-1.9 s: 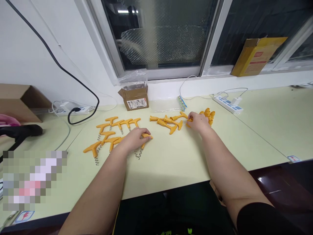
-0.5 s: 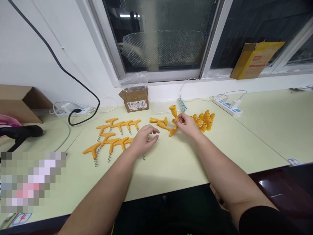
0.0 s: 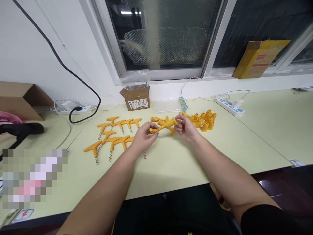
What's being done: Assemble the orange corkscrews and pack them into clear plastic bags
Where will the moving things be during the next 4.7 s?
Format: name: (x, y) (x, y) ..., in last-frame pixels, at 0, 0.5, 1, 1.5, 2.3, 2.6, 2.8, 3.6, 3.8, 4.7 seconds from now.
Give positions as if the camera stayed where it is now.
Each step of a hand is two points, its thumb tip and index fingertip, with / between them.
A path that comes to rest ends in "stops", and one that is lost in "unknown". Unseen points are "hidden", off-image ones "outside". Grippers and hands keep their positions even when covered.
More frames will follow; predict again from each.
orange T-handle corkscrew: (155, 130) (156, 128) (148, 129) (139, 123) (147, 123) stops
orange corkscrew sleeve: (171, 123) (173, 124) (173, 122) (185, 118) (185, 121) (188, 125) (191, 122) (199, 127) (200, 127) (193, 126)
left hand: (159, 132)/(158, 130) (160, 131)/(157, 127) (150, 124)/(147, 123) (142, 121)/(134, 121) (147, 129)/(150, 124) (153, 131)/(154, 129) (154, 131)/(155, 130) unknown
right hand: (175, 115)/(176, 121) (170, 122)/(172, 124) (175, 126)/(170, 120) (185, 123)/(184, 118) (185, 123)/(184, 119) (189, 125)/(188, 122) (192, 124)/(191, 120) (197, 123)/(198, 117) (203, 123)/(202, 119) (196, 130)/(192, 127)

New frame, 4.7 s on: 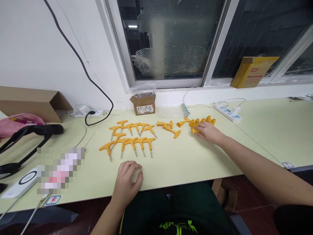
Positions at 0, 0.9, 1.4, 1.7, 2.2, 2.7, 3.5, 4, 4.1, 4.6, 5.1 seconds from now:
orange T-handle corkscrew: (176, 134) (175, 133) (177, 136) (171, 134) (162, 130) (160, 129) (159, 127) (145, 125) (143, 126) (140, 128) (144, 129)
orange corkscrew sleeve: (167, 127) (166, 127) (171, 130) (182, 122) (176, 129) (176, 127) (173, 127) (173, 128) (173, 130) stops
left hand: (139, 171)/(141, 169) (143, 171)/(144, 167) (153, 162)/(155, 158) (173, 137)/(171, 128) (164, 130)/(161, 127) (163, 130)/(159, 124) (162, 129)/(160, 128) (146, 122)/(144, 124) (143, 122)/(140, 124) (146, 130)/(139, 125) unknown
right hand: (197, 134)/(194, 130) (172, 136)/(169, 131) (173, 136)/(171, 131) (175, 125)/(177, 126) (173, 124)/(176, 128) (175, 125)/(175, 127) (174, 125)/(174, 126) (172, 130)/(173, 127) (171, 131)/(172, 129) (171, 133)/(171, 131) (171, 133)/(171, 131)

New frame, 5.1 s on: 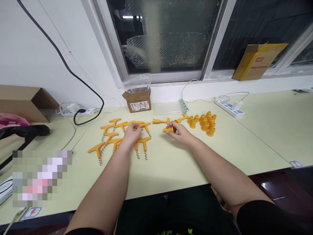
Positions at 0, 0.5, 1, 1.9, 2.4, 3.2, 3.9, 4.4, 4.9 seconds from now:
orange T-handle corkscrew: (138, 128) (142, 129) (138, 128) (141, 124) (140, 122) (142, 122) stops
orange corkscrew sleeve: (168, 130) (168, 130) (168, 130) (168, 131) (176, 124) (195, 123) stops
orange T-handle corkscrew: (167, 121) (167, 121) (167, 121) (167, 121) (167, 121) (167, 121) (168, 121) (172, 135) (161, 134)
orange corkscrew sleeve: (157, 121) (157, 121) (157, 121) (157, 121) (157, 121) (157, 121) (158, 120) (164, 132) (175, 126)
right hand: (167, 132)/(167, 130) (167, 133)/(168, 130) (167, 133)/(167, 130) (167, 133)/(168, 130) (175, 128)/(178, 125) (194, 129)/(192, 125) (166, 134)/(165, 125) (170, 136)/(170, 134) (166, 130)/(168, 131)

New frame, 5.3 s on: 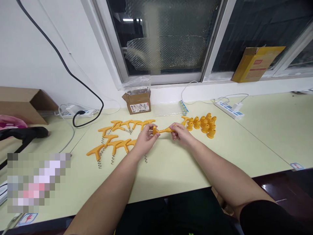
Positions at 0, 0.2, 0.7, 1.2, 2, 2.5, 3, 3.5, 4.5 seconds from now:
orange T-handle corkscrew: (156, 131) (153, 131) (152, 128) (148, 130) (138, 124) (135, 126) (137, 126) stops
orange corkscrew sleeve: (170, 130) (169, 129) (170, 128) (170, 129) (168, 135) (168, 136) (168, 137) stops
left hand: (160, 134)/(157, 128) (156, 129)/(150, 124) (152, 127)/(153, 128) (148, 124)/(147, 129) (137, 120)/(136, 124) (141, 128)/(134, 123) (140, 130)/(135, 125) (139, 134)/(139, 128) (136, 133)/(139, 130)
right hand: (169, 125)/(172, 129) (167, 130)/(167, 129) (170, 131)/(167, 128) (169, 132)/(169, 128) (166, 138)/(170, 135) (166, 139)/(169, 136) (166, 141)/(169, 137) stops

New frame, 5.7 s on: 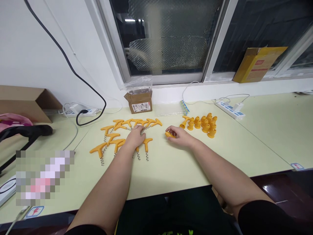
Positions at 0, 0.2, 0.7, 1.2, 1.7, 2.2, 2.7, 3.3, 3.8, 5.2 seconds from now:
orange corkscrew sleeve: (170, 134) (172, 133) (188, 122) (191, 124) (196, 131) stops
orange T-handle corkscrew: (186, 118) (186, 118) (186, 118) (186, 118) (183, 119) (177, 119) (177, 124) (161, 129) (160, 132) (152, 127)
orange corkscrew sleeve: (183, 125) (183, 125) (183, 125) (183, 125) (183, 125) (183, 125) (170, 124) (173, 129) (174, 130) (171, 135)
left hand: (144, 134)/(145, 128) (145, 134)/(147, 128) (150, 135)/(152, 132) (153, 136)/(153, 133) (155, 136)/(155, 132) (155, 137)/(155, 133) (155, 137)/(155, 132) (160, 136)/(159, 125) (162, 136)/(163, 129) (153, 124)/(152, 123)
right hand: (169, 138)/(166, 133) (170, 136)/(168, 131) (188, 127)/(190, 123) (184, 126)/(184, 123) (172, 135)/(172, 129) (172, 134)/(172, 129) (168, 136)/(169, 132) (172, 124)/(173, 126) (171, 125)/(175, 129) (169, 139)/(169, 135)

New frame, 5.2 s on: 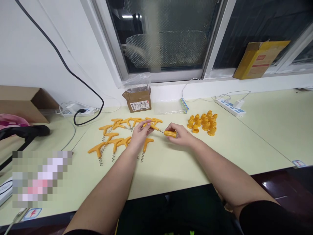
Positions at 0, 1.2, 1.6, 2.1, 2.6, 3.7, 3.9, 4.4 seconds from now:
orange T-handle corkscrew: (151, 126) (158, 135) (154, 135) stops
orange corkscrew sleeve: (170, 134) (171, 134) (174, 133) (186, 130) (204, 130) (200, 146) (200, 146) (198, 133)
left hand: (152, 123)/(151, 122) (155, 134)/(158, 133) (148, 134)/(153, 134) (149, 133)/(151, 133) (151, 133)/(153, 132) stops
right hand: (169, 137)/(168, 133) (171, 138)/(169, 135) (174, 137)/(173, 132) (188, 130)/(186, 127) (204, 131)/(204, 128) (200, 152)/(199, 152) (199, 148)/(197, 139) (196, 134)/(196, 134)

